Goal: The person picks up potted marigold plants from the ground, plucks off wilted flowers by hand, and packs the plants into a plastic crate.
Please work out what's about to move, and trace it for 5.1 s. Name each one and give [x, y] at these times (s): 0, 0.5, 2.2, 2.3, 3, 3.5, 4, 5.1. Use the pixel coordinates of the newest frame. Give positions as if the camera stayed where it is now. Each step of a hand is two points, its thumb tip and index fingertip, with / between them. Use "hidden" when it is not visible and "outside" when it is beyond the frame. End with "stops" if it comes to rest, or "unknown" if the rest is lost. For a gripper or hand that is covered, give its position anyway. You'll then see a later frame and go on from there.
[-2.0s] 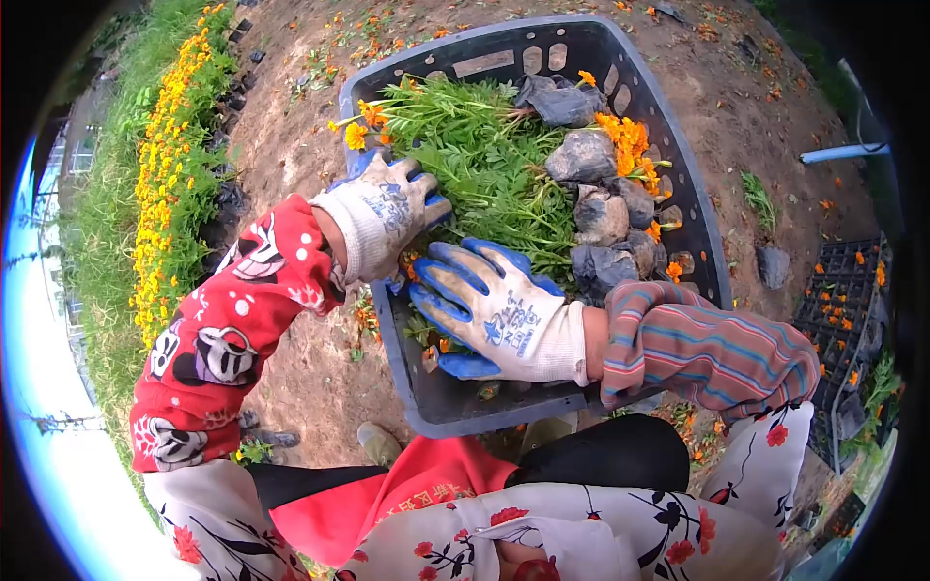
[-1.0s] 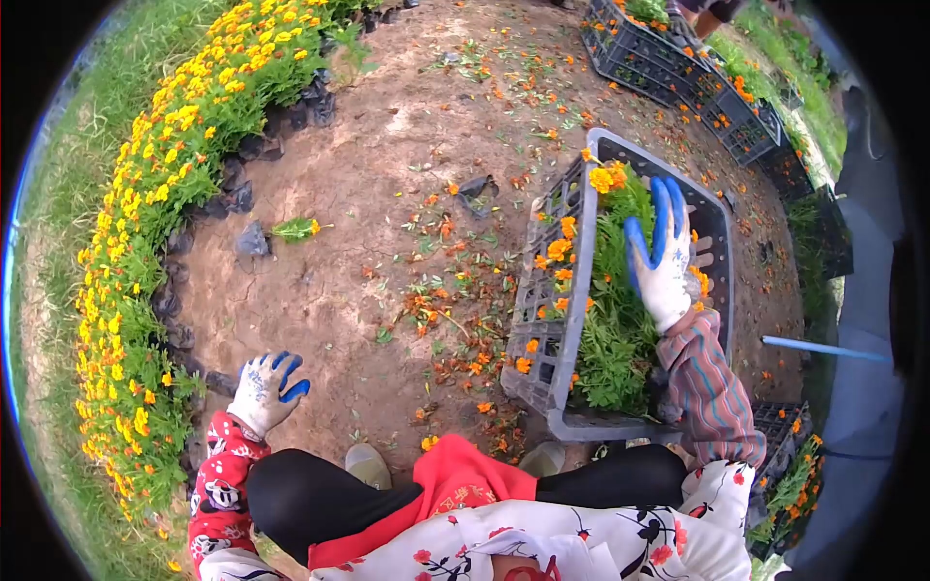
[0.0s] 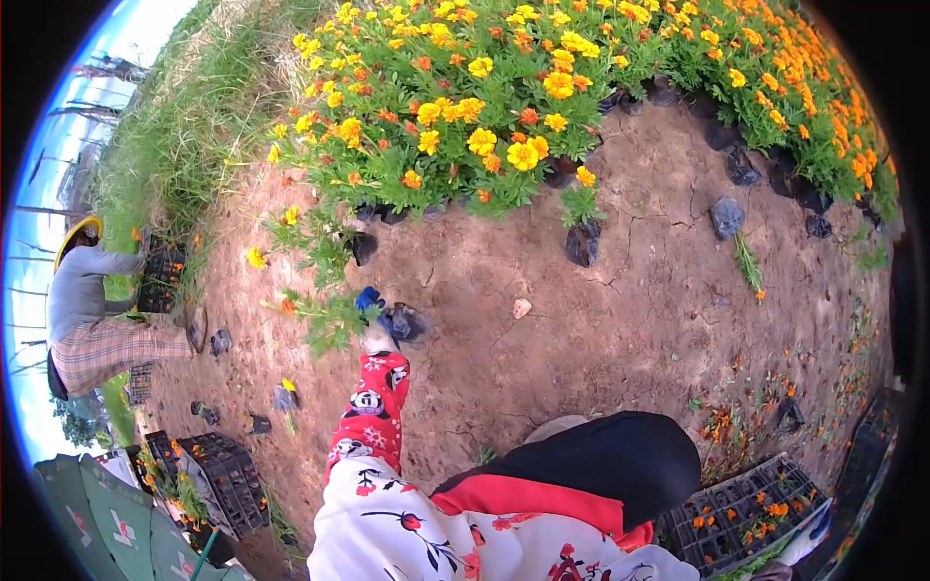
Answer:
potted marigold plant with orange flowers: [356, 318] [407, 236] [642, 308] [641, 317] [670, 319] [677, 340] [688, 318] [800, 428]
left hand: [367, 302]/[367, 290] [413, 234]/[406, 224] [624, 283]/[645, 278] [623, 283]/[645, 278] [630, 282]/[645, 282] [646, 315]/[657, 291] [648, 317]/[664, 288] [790, 441]/[786, 433]
right hand: [821, 515]/[830, 508] [785, 459]/[792, 447] [743, 409]/[744, 393] [745, 402]/[753, 380] [785, 399]/[814, 365] [753, 395]/[752, 388] [727, 384]/[737, 381] [750, 439]/[796, 405]

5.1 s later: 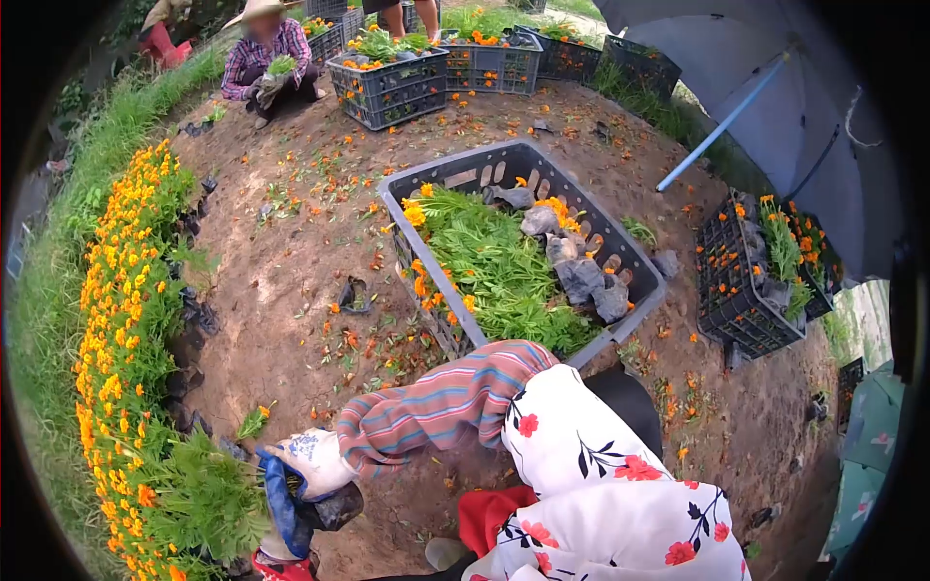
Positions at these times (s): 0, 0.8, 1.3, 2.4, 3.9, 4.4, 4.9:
potted marigold plant with orange flowers: [244, 498] [432, 150] [465, 202] hidden hidden hidden hidden
potted marigold plant with yellow-orange flowers: hidden hidden hidden outside [225, 531] [224, 519] [239, 524]
left hand: [271, 473]/[284, 447] [425, 302]/[397, 262] [387, 426]/[372, 406] outside [292, 540]/[279, 533] [302, 530]/[287, 521] [300, 543]/[284, 536]
right hand: [306, 495]/[263, 445] [474, 188]/[457, 171] [508, 191]/[498, 173] [330, 369]/[318, 371] [244, 491]/[235, 482] [255, 508]/[253, 490] [255, 441]/[242, 431]

